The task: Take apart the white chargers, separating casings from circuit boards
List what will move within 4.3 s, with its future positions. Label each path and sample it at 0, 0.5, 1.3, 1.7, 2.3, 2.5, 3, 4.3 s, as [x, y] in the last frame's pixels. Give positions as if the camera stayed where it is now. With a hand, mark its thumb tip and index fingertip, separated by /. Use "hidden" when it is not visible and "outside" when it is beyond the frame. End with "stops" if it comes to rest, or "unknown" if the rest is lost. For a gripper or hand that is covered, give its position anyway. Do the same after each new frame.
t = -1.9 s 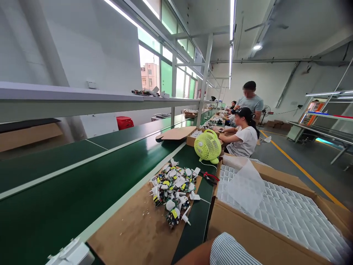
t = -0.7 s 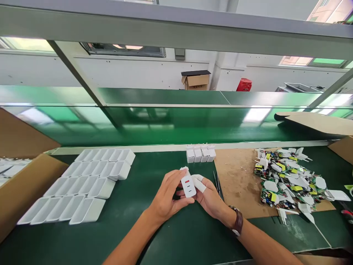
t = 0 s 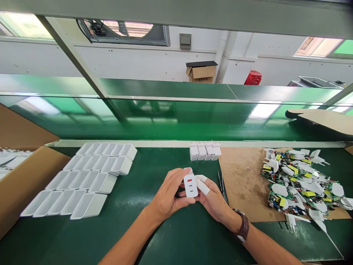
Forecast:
white charger with plug: [190, 184] [191, 185] [191, 186] [193, 173] [194, 177] [196, 177] [191, 178] [187, 154]
left hand: [193, 203]/[189, 172] [193, 202]/[190, 173] [194, 203]/[190, 173] [185, 183]/[182, 162] [193, 188]/[194, 182] [193, 184]/[192, 181] [195, 189]/[196, 186] [130, 172]/[128, 174]
right hand: [195, 179]/[189, 181] [196, 180]/[192, 183] [194, 181]/[189, 181] [197, 178]/[199, 172] [193, 190]/[191, 168] [193, 190]/[191, 169] [192, 192]/[192, 169] [191, 198]/[185, 184]

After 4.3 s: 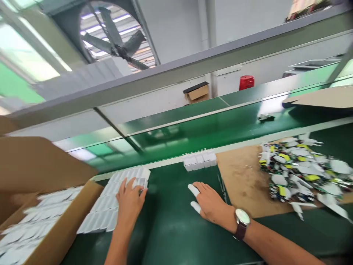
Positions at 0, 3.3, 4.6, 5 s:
white charger casing: [140, 185] [176, 183] hidden [178, 185]
circuit board with white plug: hidden [260, 149] [202, 189] [202, 189]
circuit board with white plug: [266, 117] [266, 117] [216, 129] [230, 134]
left hand: [145, 187]/[144, 190] [175, 189]/[176, 184] unknown
right hand: [195, 202]/[187, 190] [261, 144]/[252, 144] [214, 131]/[215, 127] [232, 137]/[230, 133]

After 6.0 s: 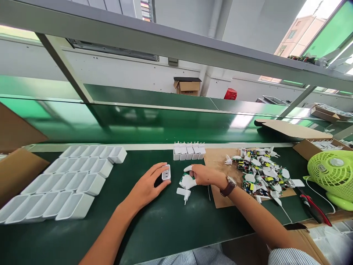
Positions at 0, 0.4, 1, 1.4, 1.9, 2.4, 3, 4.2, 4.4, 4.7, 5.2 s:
white charger casing: [166, 173] [165, 172] [164, 171] [162, 170] [166, 171] [166, 174] [167, 174] [174, 176] stops
circuit board with white plug: [187, 182] [183, 172] [175, 184] [175, 182] [178, 168] [176, 172] [177, 172] hidden hidden hidden hidden
left hand: [168, 180]/[169, 168] [167, 179]/[168, 166] [165, 178]/[167, 165] [163, 178]/[162, 161] [166, 178]/[163, 159] [166, 179]/[170, 162] [167, 179]/[171, 162] [171, 182]/[171, 162] [170, 176]/[169, 161] [171, 177]/[164, 157] [170, 180]/[164, 158]
right hand: [189, 186]/[188, 177] [183, 181]/[180, 177] [184, 191]/[180, 167] [182, 189]/[174, 173] [188, 175]/[183, 162] [186, 179]/[178, 165] [186, 179]/[178, 163] [186, 172]/[181, 167] [178, 182]/[171, 173] [180, 180]/[173, 172] [182, 182]/[175, 176]

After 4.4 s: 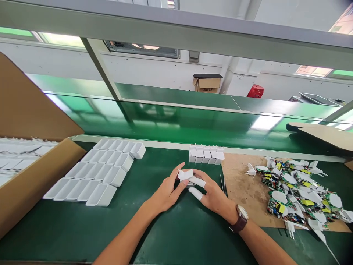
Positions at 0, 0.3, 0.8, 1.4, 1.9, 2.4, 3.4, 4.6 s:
white charger casing: [186, 178] [186, 177] [189, 178] [191, 182] [190, 181] [192, 181] [193, 184] [183, 179]
metal tweezers: [223, 184] [223, 184] [223, 184] [223, 184] [223, 184] [223, 184] [223, 184] [213, 183]
left hand: [185, 180]/[185, 164] [185, 182]/[180, 159] [185, 185]/[180, 160] [181, 175]/[181, 163] [180, 175]/[181, 164] [193, 193]/[187, 166] [193, 190]/[195, 174] [184, 184]/[182, 169]
right hand: [193, 188]/[186, 178] [195, 187]/[188, 177] [197, 188]/[190, 181] [192, 188]/[185, 180] [194, 188]/[190, 180] [198, 178]/[190, 178] [198, 180]/[189, 180] [210, 186]/[206, 181]

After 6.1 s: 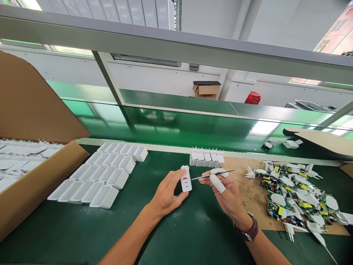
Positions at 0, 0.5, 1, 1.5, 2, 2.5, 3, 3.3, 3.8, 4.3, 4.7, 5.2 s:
white charger casing: [186, 180] [185, 180] [181, 177] [180, 178] [191, 179] [193, 185] [194, 186] [191, 185] [194, 187] [192, 188] [194, 187] [192, 195]
metal tweezers: [212, 174] [211, 176] [229, 187] [231, 186] [234, 193] stops
left hand: [185, 185]/[188, 171] [185, 185]/[187, 171] [183, 182]/[181, 167] [184, 183]/[179, 166] [189, 191]/[187, 173] [188, 190]/[194, 175] [189, 188]/[197, 186] [191, 193]/[193, 178] [196, 194]/[191, 181] [194, 191]/[186, 188] [195, 194]/[190, 181] [195, 205]/[191, 196]
right hand: [211, 176]/[208, 175] [215, 176]/[211, 176] [234, 192]/[220, 187] [239, 196]/[225, 189] [191, 192]/[189, 169] [193, 192]/[194, 171] [195, 191]/[192, 173] [195, 190]/[194, 174] [200, 178]/[193, 190] [201, 177]/[193, 199] [200, 177]/[192, 192] [202, 189]/[195, 185]

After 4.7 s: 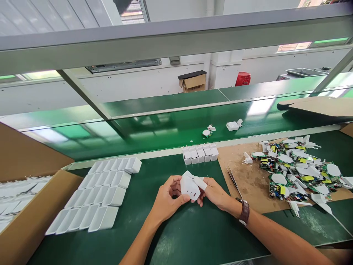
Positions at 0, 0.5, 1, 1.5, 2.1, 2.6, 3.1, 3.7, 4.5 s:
white charger casing: [190, 187] [190, 195] [184, 188] [179, 159] stops
circuit board with white plug: [208, 132] [208, 132] [208, 132] [208, 132] [189, 135] [256, 160] [250, 178] stops
white charger with plug: [233, 126] [233, 126] [233, 126] [233, 126] [233, 126] [233, 126] [216, 130] [206, 122] [186, 193]
left hand: [190, 196]/[185, 182] [193, 206]/[188, 197] [188, 195]/[177, 191] [183, 161]/[176, 160] [187, 141]/[183, 135] [252, 170]/[263, 155] [211, 135]/[211, 124] [198, 130]/[195, 117] [181, 195]/[178, 187]
right hand: [193, 177]/[189, 192] [199, 188]/[190, 186] [205, 188]/[194, 180] [198, 196]/[194, 191] [186, 202]/[191, 202] [180, 200]/[186, 198] [181, 202]/[185, 196] [183, 203]/[189, 200] [189, 203]/[187, 175]

